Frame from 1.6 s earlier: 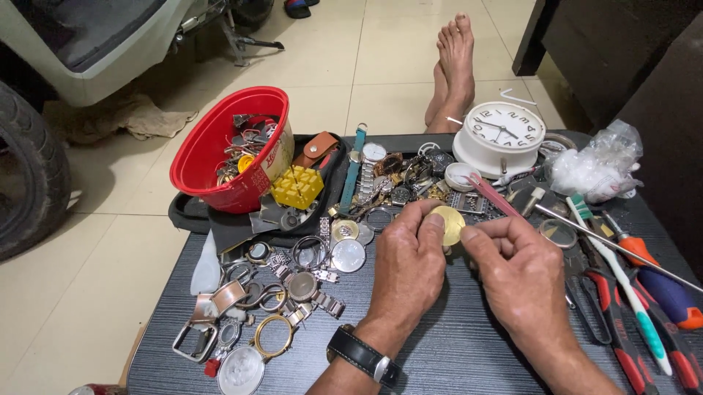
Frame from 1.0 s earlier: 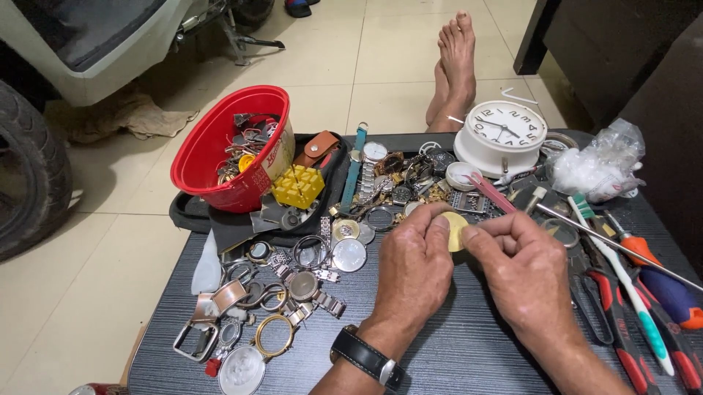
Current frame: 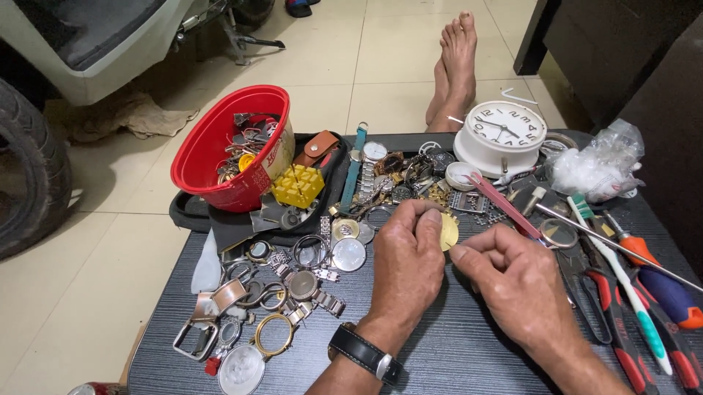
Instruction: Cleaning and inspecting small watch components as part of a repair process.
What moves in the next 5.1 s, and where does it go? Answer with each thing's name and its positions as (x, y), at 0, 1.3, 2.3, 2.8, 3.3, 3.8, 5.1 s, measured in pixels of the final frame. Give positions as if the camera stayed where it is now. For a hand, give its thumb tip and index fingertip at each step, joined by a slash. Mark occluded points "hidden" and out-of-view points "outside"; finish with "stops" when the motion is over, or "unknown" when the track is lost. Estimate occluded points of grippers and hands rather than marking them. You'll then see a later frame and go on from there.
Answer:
left hand: (435, 219)/(443, 215) (435, 221)/(445, 219) (437, 222)/(445, 219) (446, 220)/(434, 197) (437, 224)/(440, 202) (437, 225)/(439, 204) (435, 225)/(435, 206)
right hand: (460, 258)/(463, 266) (467, 251)/(469, 259) (466, 240)/(466, 246) (465, 239)/(467, 226) (466, 252)/(465, 253) stops

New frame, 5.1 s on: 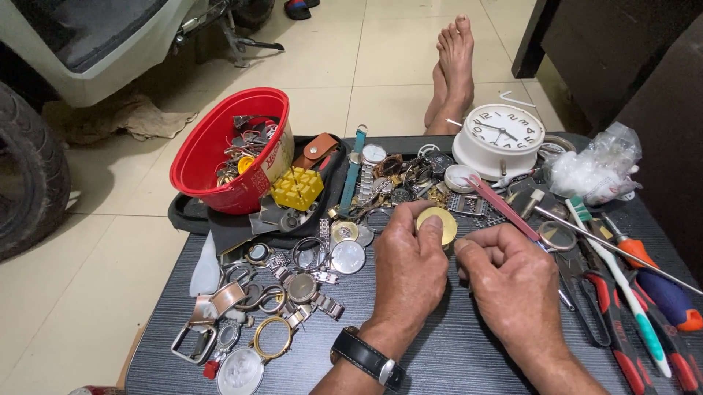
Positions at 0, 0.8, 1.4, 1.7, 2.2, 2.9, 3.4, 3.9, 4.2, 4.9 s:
right hand: (465, 253)/(464, 254) (462, 256)/(463, 258) (462, 245)/(461, 249) (462, 247)/(462, 251) (467, 243)/(469, 245) (459, 250)/(459, 257) (462, 249)/(462, 253) (456, 252)/(457, 258) (449, 246)/(460, 235) (455, 242)/(459, 249)

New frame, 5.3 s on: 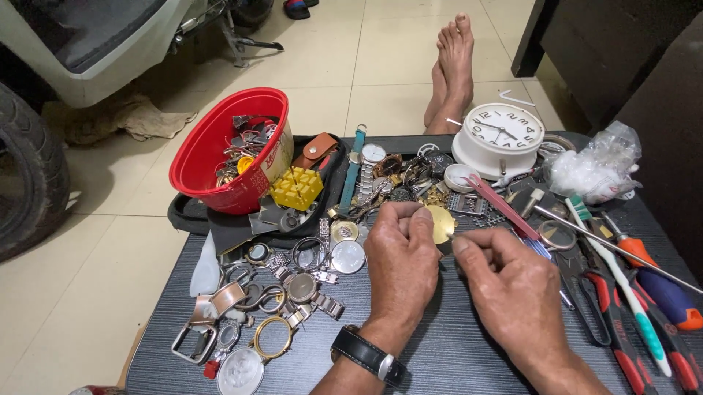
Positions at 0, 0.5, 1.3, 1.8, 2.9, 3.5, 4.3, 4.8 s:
small gray-green cleaning putty piece: (451, 238) (452, 242) (445, 250) (449, 247) (445, 252) (451, 249) (458, 240) (463, 233)
left hand: (426, 217)/(425, 213) (424, 218)/(423, 212) (424, 219)/(424, 215) (425, 219)/(424, 212) (424, 218)/(423, 215) (425, 219)/(427, 214) (438, 230)/(439, 201) (441, 229)/(440, 206)
right hand: (462, 254)/(460, 249) (462, 255)/(462, 258) (457, 264)/(458, 268) (460, 260)/(461, 268) (459, 270)/(459, 273) (459, 265)/(459, 270) (467, 254)/(467, 259) (472, 245)/(471, 249)

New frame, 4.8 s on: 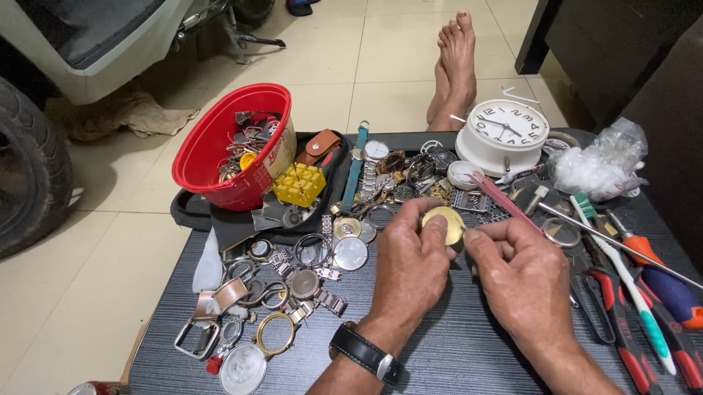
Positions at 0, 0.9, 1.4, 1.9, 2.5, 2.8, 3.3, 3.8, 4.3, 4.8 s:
small gray-green cleaning putty piece: (465, 230) (463, 230) (462, 229) (450, 244) (453, 244) (472, 236) (458, 238) (450, 242) (451, 241) (463, 234)
left hand: (443, 226)/(442, 202) (440, 223)/(455, 204) (435, 228)/(439, 200) (436, 222)/(436, 201) (430, 217)/(432, 201) (430, 214)/(428, 199) (429, 216)/(428, 199) (427, 216)/(428, 199) (431, 215)/(431, 199) (427, 216)/(436, 202)
right hand: (474, 242)/(473, 247) (470, 238)/(471, 241) (472, 242)/(472, 248) (463, 260)/(465, 267) (464, 258)/(464, 266) (479, 250)/(480, 254) (467, 253)/(468, 255) (461, 259)/(460, 262) (462, 257)/(463, 262) (471, 251)/(470, 253)

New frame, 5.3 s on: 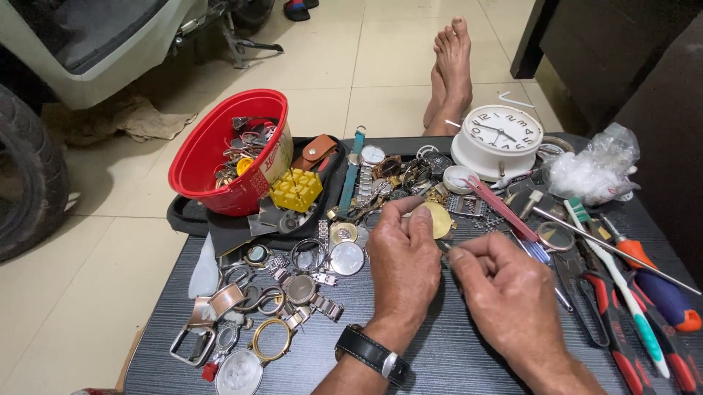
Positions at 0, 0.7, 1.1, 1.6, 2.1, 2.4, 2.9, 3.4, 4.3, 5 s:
small gray-green cleaning putty piece: (447, 247) (458, 236) (452, 241) (453, 238) (450, 241) (448, 242) (446, 248) (452, 245) (447, 247) (452, 239)

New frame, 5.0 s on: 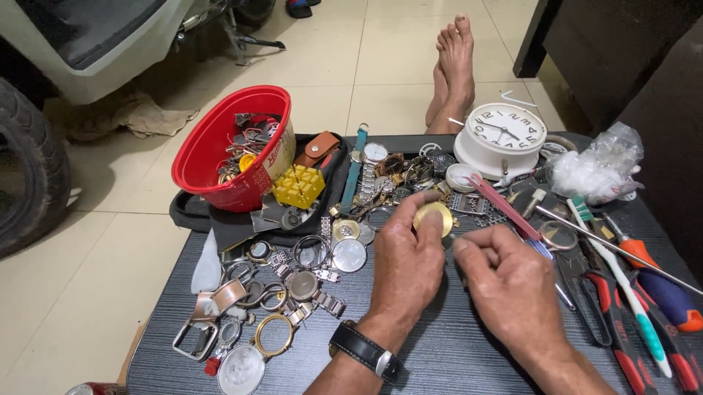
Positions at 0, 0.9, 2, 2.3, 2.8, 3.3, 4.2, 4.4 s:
small gray-green cleaning putty piece: (454, 237) (448, 239) (444, 243) (447, 242) (446, 238) (449, 238) (476, 220) (480, 221)
left hand: (434, 220)/(440, 198) (431, 218)/(436, 197) (429, 220)/(437, 202) (427, 220)/(437, 206) (429, 218)/(436, 202) (426, 218)/(436, 201) (429, 217)/(436, 192) (438, 226)/(426, 186)
right hand: (462, 251)/(462, 257) (457, 253)/(457, 260) (454, 259)/(452, 263) (455, 257)/(456, 261) (455, 254)/(454, 257) (457, 253)/(455, 259) (482, 233)/(482, 223) (484, 235)/(489, 209)

